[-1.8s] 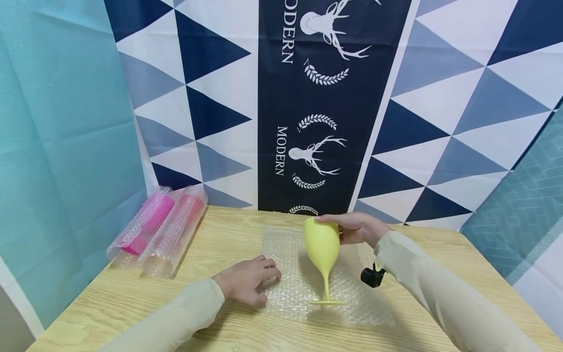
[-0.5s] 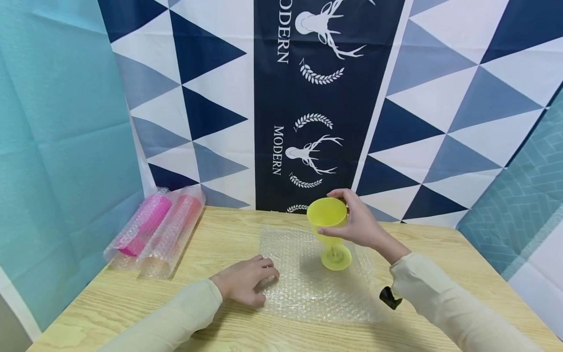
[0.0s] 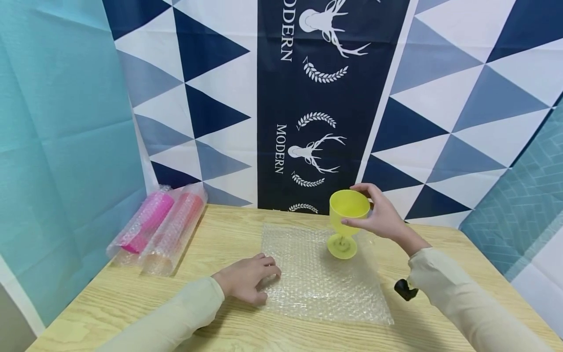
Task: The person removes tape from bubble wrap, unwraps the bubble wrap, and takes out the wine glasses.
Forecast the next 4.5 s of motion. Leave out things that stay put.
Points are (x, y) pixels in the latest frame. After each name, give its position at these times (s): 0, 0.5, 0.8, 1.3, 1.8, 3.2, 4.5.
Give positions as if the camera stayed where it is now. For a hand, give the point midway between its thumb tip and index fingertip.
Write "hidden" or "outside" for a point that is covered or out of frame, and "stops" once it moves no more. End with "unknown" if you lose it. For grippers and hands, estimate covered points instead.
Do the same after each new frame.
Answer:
yellow plastic wine glass: (347, 220) (368, 208) (382, 203) (394, 206) (398, 208) stops
right hand: (357, 204) (384, 191) (396, 185) (410, 187) (416, 187) (417, 194) (368, 215)

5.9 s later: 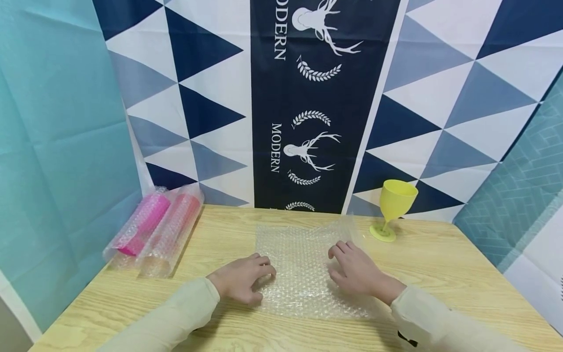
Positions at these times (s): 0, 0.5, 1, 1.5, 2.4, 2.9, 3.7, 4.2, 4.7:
left hand: (276, 287) (276, 286) (277, 286) (275, 287) (277, 282) (270, 276) (211, 242) (191, 226) (182, 219)
right hand: (339, 264) (351, 276) (356, 281) stops

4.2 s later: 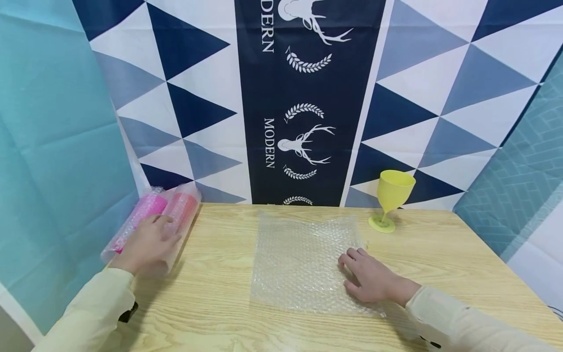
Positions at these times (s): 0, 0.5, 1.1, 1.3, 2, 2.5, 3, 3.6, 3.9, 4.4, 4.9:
red wine glass in bubble wrap: (175, 224) (175, 224) (176, 228) (177, 228) (192, 237) (200, 244) (204, 250) (207, 249) (210, 248) (213, 248) (207, 249)
left hand: (186, 226) (177, 219) (172, 225) (177, 230) (194, 244) (199, 243) (205, 247) (210, 252) (213, 253) (212, 254) (205, 241)

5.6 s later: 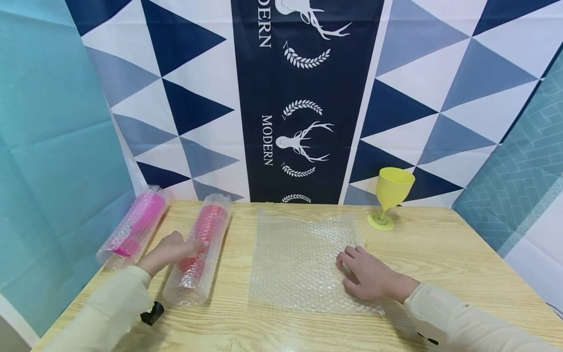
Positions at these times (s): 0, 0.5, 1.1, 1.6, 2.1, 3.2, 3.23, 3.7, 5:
red wine glass in bubble wrap: (201, 247) (203, 248) (208, 251) (223, 236) (262, 226) (316, 248) (316, 248) (317, 251) (315, 253)
left hand: (204, 246) (210, 249) (215, 254) (233, 238) (271, 226) (326, 246) (326, 247) (327, 249) (322, 254)

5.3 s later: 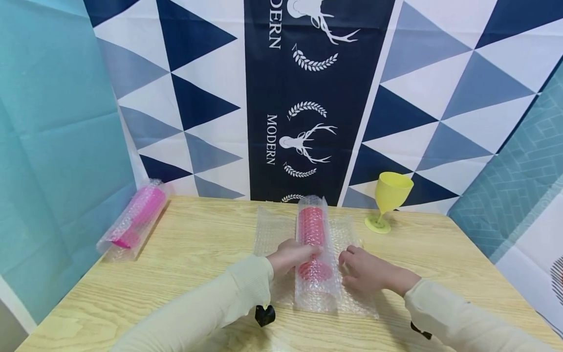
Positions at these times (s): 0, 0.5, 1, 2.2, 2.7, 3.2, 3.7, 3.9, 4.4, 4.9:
right hand: (351, 274) (351, 262) (347, 243) (331, 213) (325, 214) (324, 213) (323, 211) (323, 211) (326, 209) (332, 210)

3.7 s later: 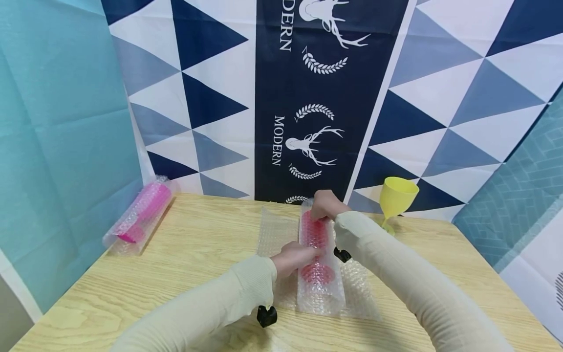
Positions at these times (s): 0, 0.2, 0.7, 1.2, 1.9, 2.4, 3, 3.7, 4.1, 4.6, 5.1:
right hand: (328, 214) (328, 214) (331, 212) (337, 212) (336, 218) (333, 218) (334, 218) (338, 216) (351, 216) (364, 220) (371, 228)

